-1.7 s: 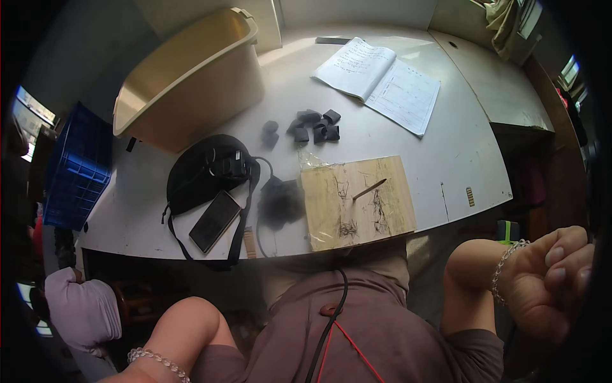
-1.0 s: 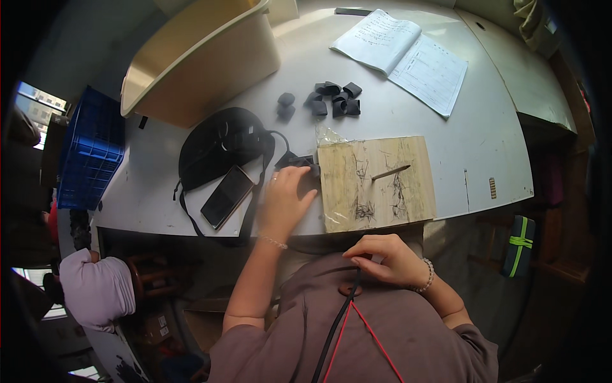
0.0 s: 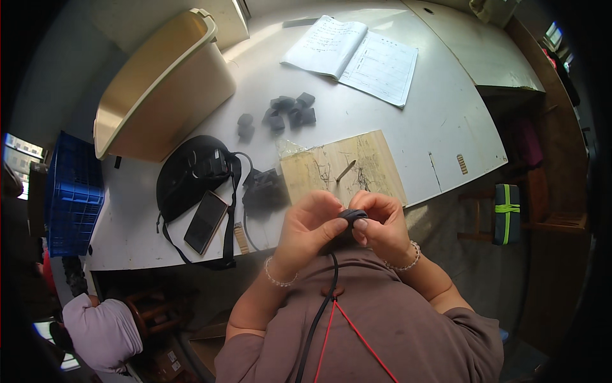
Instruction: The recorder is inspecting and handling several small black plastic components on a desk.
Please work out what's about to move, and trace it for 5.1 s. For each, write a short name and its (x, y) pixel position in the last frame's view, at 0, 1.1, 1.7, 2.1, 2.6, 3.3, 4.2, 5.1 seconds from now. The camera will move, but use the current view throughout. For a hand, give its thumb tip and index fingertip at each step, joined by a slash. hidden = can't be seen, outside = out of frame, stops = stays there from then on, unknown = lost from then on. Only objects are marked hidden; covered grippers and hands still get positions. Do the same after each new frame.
small black fabric piece: (352, 217) (365, 219) (354, 204) (365, 202) (360, 194) (356, 205) (362, 176) (362, 170)
left hand: (343, 225)/(339, 206) (356, 226)/(360, 220) (342, 200)/(347, 200) (350, 200)/(355, 201) (345, 194)/(354, 195) (350, 208)/(353, 205) (338, 172)/(352, 176) (335, 159)/(344, 169)
right hand: (356, 223)/(355, 216) (372, 208)/(365, 207) (363, 203)/(364, 202) (377, 191)/(372, 195) (375, 189)/(363, 174) (369, 195)/(359, 188) (382, 167)/(377, 161) (376, 159)/(374, 159)

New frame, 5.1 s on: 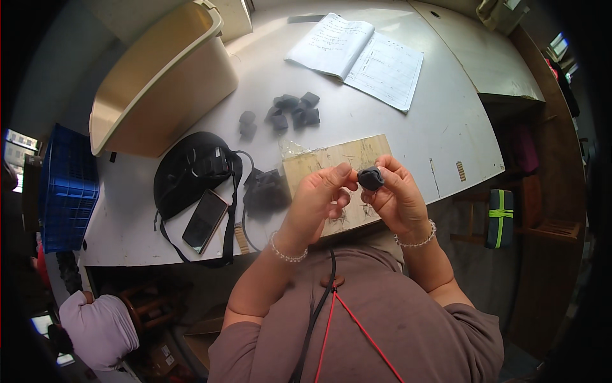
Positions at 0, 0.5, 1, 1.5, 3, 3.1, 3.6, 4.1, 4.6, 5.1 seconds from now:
small black fabric piece: (370, 178) (360, 174) (352, 183) (351, 179) (355, 173) (355, 173) (356, 183) (360, 181) (363, 175) (365, 170)
left hand: (345, 167)/(352, 176) (343, 170)/(350, 176) (339, 178)/(352, 182) (338, 177)/(350, 179) (360, 183)/(360, 169) (359, 184)/(358, 167) (350, 180)/(356, 169) (342, 168)/(354, 165) (340, 165)/(347, 180) (350, 166)/(349, 163)
right hand: (384, 168)/(382, 167) (379, 170)/(377, 167) (370, 184)/(372, 179) (372, 179)/(374, 175) (370, 179)/(366, 176) (369, 179)/(365, 180) (374, 175)/(371, 173) (374, 176)/(365, 179) (375, 177)/(367, 185) (383, 174)/(374, 179)

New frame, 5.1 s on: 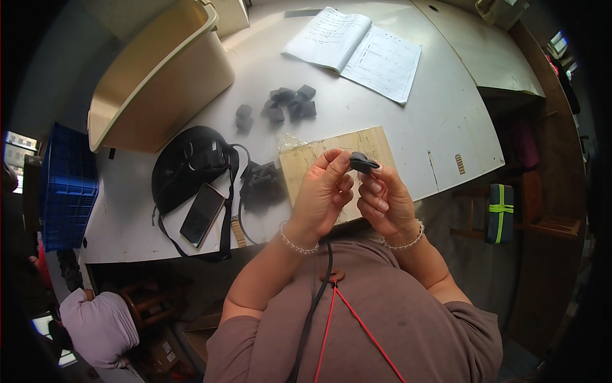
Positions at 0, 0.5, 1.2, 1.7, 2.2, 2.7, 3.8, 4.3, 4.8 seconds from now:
small black fabric piece: (362, 163) (364, 163) (365, 156) (343, 238) (325, 237) (328, 209) (281, 108) stops
small black fabric piece: hidden hidden hidden hidden hidden hidden hidden (274, 181) (325, 205)
left hand: (344, 157)/(345, 155) (345, 156)/(344, 150) (334, 161)/(344, 145) (321, 231)/(332, 208) (310, 226)/(319, 209) (300, 230)/(314, 191) (267, 109)/(262, 114) (265, 183)/(263, 176) (324, 198)/(323, 196)
right hand: (378, 164)/(369, 170) (372, 166)/(360, 170) (385, 165)/(366, 170) (353, 232)/(353, 241) (330, 224)/(332, 236) (332, 194)/(336, 208) (318, 220)/(321, 225) (316, 217)/(317, 219) (329, 204)/(325, 193)

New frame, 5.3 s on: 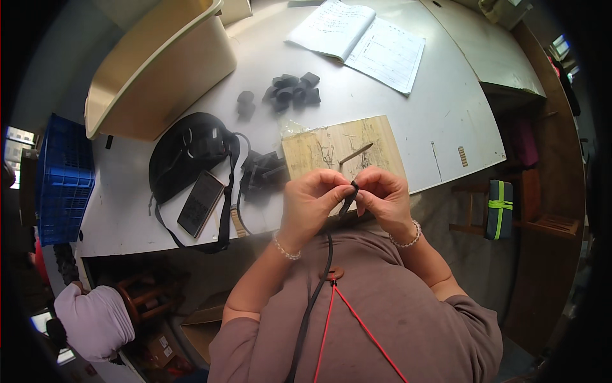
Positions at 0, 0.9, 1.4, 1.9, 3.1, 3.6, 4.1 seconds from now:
small black fabric piece: (349, 198) (360, 207) (368, 211) (358, 215) (354, 178) (356, 180) (351, 189)
left hand: (348, 188)/(346, 184) (359, 197)/(358, 190) (361, 199)/(360, 193) (358, 204)/(356, 194) (346, 190)/(346, 182) (350, 179)/(344, 178) (350, 200)/(352, 194)
right hand: (355, 192)/(357, 188) (370, 207)/(375, 200) (376, 202)/(375, 188) (371, 208)/(376, 201) (367, 185)/(366, 177) (358, 192)/(360, 192) (361, 189)/(361, 187)

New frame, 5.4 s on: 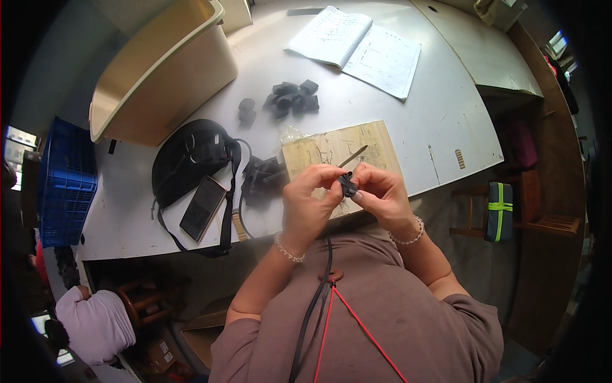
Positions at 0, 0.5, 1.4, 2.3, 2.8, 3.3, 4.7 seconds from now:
small black fabric piece: (347, 185) (356, 194) (352, 194) (361, 206) (371, 208) (362, 199) (368, 145)
left hand: (339, 183)/(340, 172) (338, 186)/(347, 197) (345, 194)/(342, 189) (348, 200)/(351, 193) (354, 197)/(359, 198) (347, 195)/(349, 206) (346, 146)/(350, 158)
right hand: (353, 194)/(349, 188) (372, 184)/(363, 190) (359, 191)/(361, 188) (374, 208)/(369, 210) (378, 194)/(373, 211) (372, 186)/(364, 195) (385, 141)/(373, 152)

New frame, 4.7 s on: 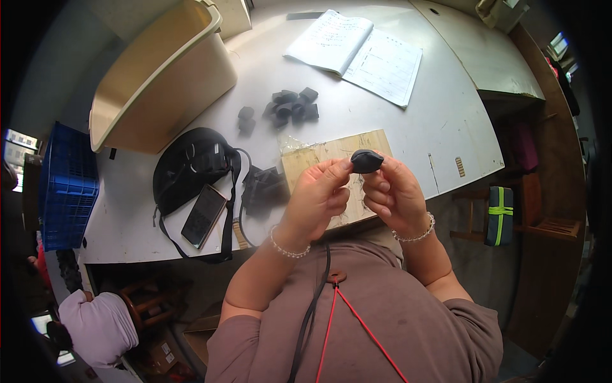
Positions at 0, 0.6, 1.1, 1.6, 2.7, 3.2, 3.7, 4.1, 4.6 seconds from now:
small black fabric piece: (366, 161) (357, 166) (348, 171) (350, 173) (359, 175) (368, 212) (366, 205) (365, 207) (366, 217)
left hand: (344, 163)/(349, 174) (339, 163)/(347, 169) (332, 168)/(343, 176) (348, 177)/(349, 162) (357, 179)/(354, 170) (351, 207)/(350, 197) (350, 206)/(354, 202) (349, 209)/(351, 203) (352, 219)/(353, 212)
right hand: (384, 157)/(371, 168) (374, 158)/(366, 173) (369, 166)/(362, 176) (372, 167)/(363, 175) (388, 165)/(380, 157) (373, 210)/(377, 204) (393, 192)/(368, 193) (375, 194)/(359, 208) (375, 207)/(368, 215)

